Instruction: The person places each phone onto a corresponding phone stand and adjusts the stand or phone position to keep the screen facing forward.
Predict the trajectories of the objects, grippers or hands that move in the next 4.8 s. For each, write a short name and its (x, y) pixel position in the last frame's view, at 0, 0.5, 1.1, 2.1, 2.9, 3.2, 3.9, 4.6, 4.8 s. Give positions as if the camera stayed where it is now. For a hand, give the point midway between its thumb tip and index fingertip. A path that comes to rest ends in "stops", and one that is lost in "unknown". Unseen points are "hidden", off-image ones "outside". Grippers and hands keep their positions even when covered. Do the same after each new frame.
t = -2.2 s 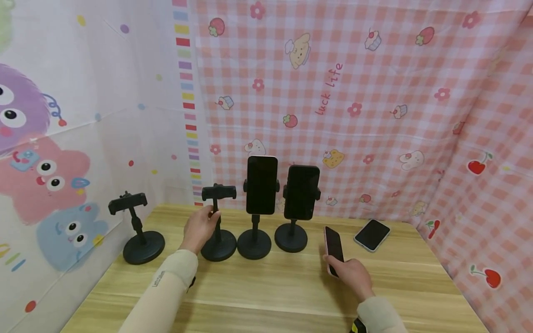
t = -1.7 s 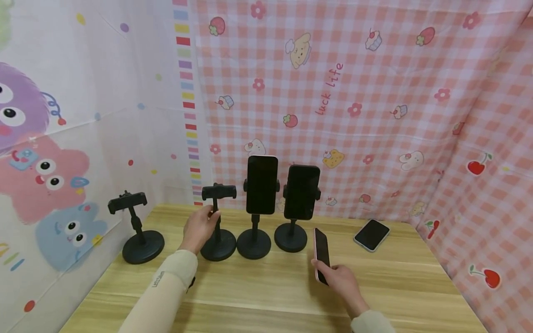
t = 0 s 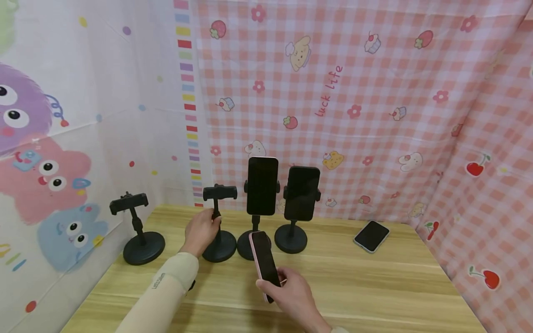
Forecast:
phone with pink edges: (265, 265) (254, 255) (249, 245) (234, 217) (227, 201) (226, 197) (222, 192) stops
left hand: (220, 216) (217, 210) (211, 194) (215, 188) (218, 189) (217, 191) (214, 193) stops
right hand: (264, 271) (253, 261) (248, 251) (232, 227) (225, 212) (222, 210) (221, 202) (221, 197) (223, 196)

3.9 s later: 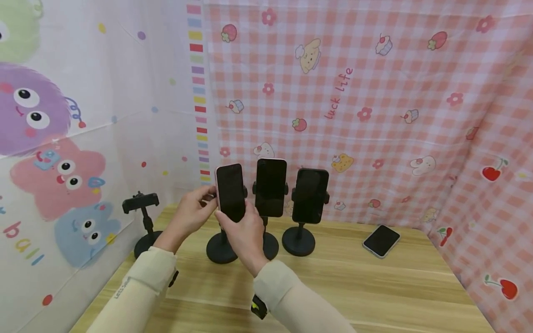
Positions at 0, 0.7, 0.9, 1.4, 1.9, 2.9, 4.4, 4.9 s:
right hand: (230, 203) (230, 198) (231, 197) (231, 198) (237, 192) (240, 187) (240, 211) (263, 236)

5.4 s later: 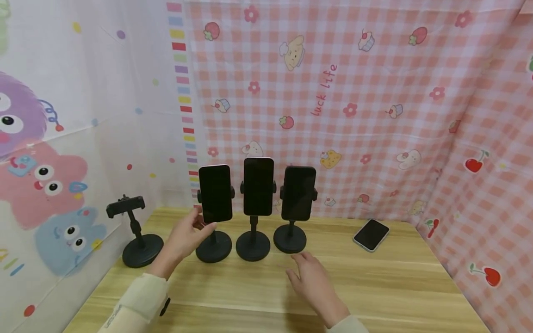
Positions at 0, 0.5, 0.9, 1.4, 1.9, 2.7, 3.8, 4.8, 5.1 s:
black phone stand: (136, 228) (136, 228) (136, 228) (135, 227) (135, 228) (140, 233) (179, 247) (239, 258) (258, 257)
left hand: (215, 213) (204, 226) (167, 228) (139, 218) (140, 217) (146, 224) (182, 237) (243, 243) (261, 242)
right hand: (286, 258) (322, 279) (339, 291) (351, 300) stops

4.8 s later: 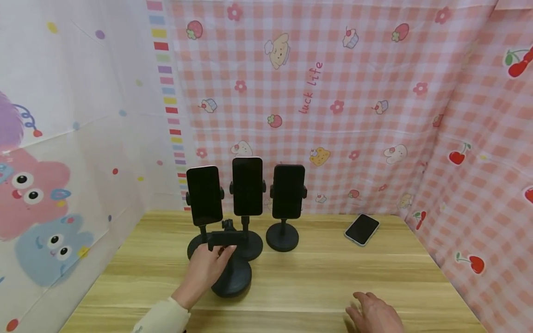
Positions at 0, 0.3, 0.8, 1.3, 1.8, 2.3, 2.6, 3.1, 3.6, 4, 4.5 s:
black phone stand: (230, 260) (250, 258) (273, 254) (285, 256) stops
left hand: (235, 244) (253, 242) (272, 244) (283, 245) (287, 246) (288, 240) (285, 233) (292, 231) (294, 231) (294, 227) (293, 226)

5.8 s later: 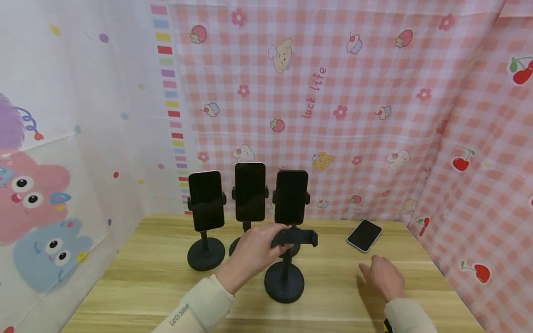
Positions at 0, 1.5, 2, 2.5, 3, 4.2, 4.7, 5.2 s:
phone with light blue edges: (365, 236) (364, 233) (367, 234) (368, 239) (365, 246) (350, 240) (346, 237) (342, 238)
right hand: (361, 259) (357, 236) (359, 241) (361, 246) (361, 250) (346, 247) (341, 245) (335, 243)

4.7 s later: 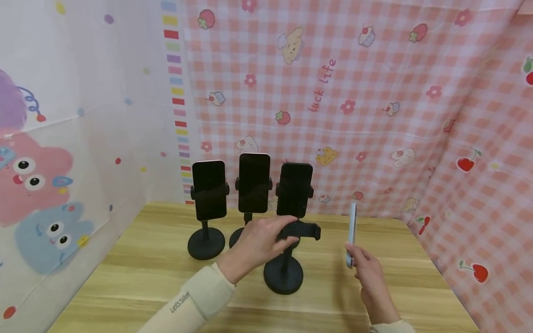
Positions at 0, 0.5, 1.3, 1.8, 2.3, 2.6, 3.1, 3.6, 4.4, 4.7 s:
phone with light blue edges: (351, 233) (347, 233) (339, 236) (331, 237) (317, 239) (308, 239) (301, 239) (302, 236) stops
right hand: (343, 241) (337, 238) (329, 239) (323, 241) (311, 245) (304, 245) (296, 243) stops

